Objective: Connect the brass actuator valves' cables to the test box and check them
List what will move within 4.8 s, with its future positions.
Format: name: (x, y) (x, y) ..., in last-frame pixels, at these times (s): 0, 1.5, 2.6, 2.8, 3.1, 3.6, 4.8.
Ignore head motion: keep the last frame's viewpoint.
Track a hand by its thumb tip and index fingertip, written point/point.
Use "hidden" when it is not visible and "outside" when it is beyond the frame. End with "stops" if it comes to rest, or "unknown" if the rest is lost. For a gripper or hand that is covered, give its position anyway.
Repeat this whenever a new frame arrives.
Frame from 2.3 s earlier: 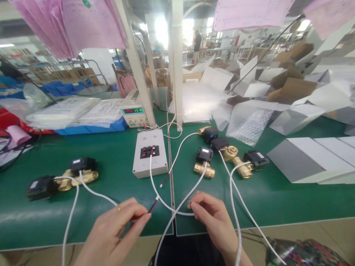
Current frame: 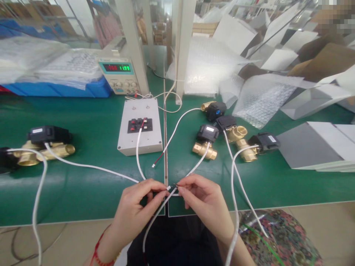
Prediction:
left hand: (164, 189)/(167, 194) (166, 193)/(172, 192) (164, 190)/(170, 195) (164, 190)/(169, 197) (164, 188)/(168, 196) (164, 189)/(168, 196) (168, 195)/(170, 195)
right hand: (178, 189)/(176, 190) (181, 191)/(180, 196) (181, 190)/(177, 198) (181, 190)/(176, 201) (181, 192)/(173, 203) stops

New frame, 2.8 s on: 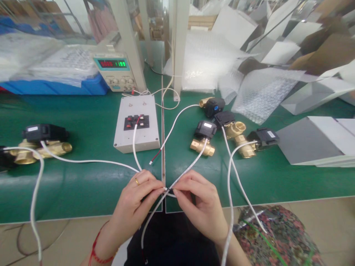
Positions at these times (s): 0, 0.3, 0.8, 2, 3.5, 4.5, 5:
white test box lead cable: (139, 167) (140, 165) (139, 165) (136, 166) (117, 173) (110, 174) hidden
left hand: (161, 187)/(166, 194) (161, 185)/(165, 193) (161, 185)/(165, 193) (164, 192)/(166, 192) stops
right hand: (177, 187)/(172, 198) (177, 189)/(169, 199) (176, 189)/(168, 200) (172, 190)/(169, 198) (167, 197)/(167, 202) (163, 199)/(165, 202) unknown

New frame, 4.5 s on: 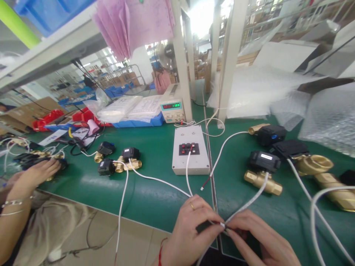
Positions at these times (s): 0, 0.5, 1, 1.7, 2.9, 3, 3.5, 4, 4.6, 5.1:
brass valve with black actuator and white cable: (131, 158) (131, 158) (131, 158) (131, 163) (212, 229) (218, 231) (245, 243) (249, 249) (245, 243) (241, 249)
white test box lead cable: (190, 191) hidden hidden (196, 201) (194, 180) stops
left hand: (226, 226)/(224, 226) (224, 224)/(221, 226) (150, 157)/(148, 154) (137, 152)/(133, 148) (228, 244)/(220, 204) (234, 248)/(224, 205) (258, 253)/(246, 215) (266, 262)/(257, 225) (236, 242)/(240, 218) (240, 240)/(234, 222)

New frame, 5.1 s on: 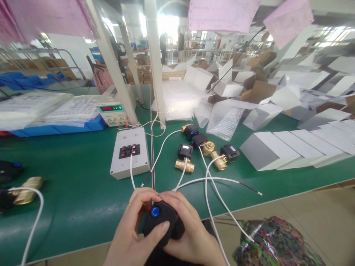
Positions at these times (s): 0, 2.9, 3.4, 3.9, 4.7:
brass valve with black actuator and white cable: (162, 223) (136, 236) (144, 265) outside outside
left hand: (161, 217)/(157, 205) (130, 263)/(139, 200) (150, 257)/(144, 232) outside/(144, 243) outside/(121, 251)
right hand: (167, 233)/(158, 200) (142, 206)/(111, 227) unknown

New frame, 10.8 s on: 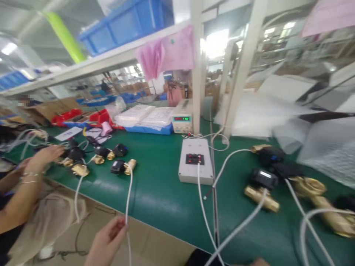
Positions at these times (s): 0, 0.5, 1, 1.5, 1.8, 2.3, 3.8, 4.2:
brass valve with black actuator and white cable: (123, 168) (129, 169) (138, 172) (154, 169) (157, 169) (165, 171) (147, 170) (162, 170)
white test box lead cable: hidden hidden (199, 211) (205, 193) (207, 195) (206, 193) (203, 198) (209, 195)

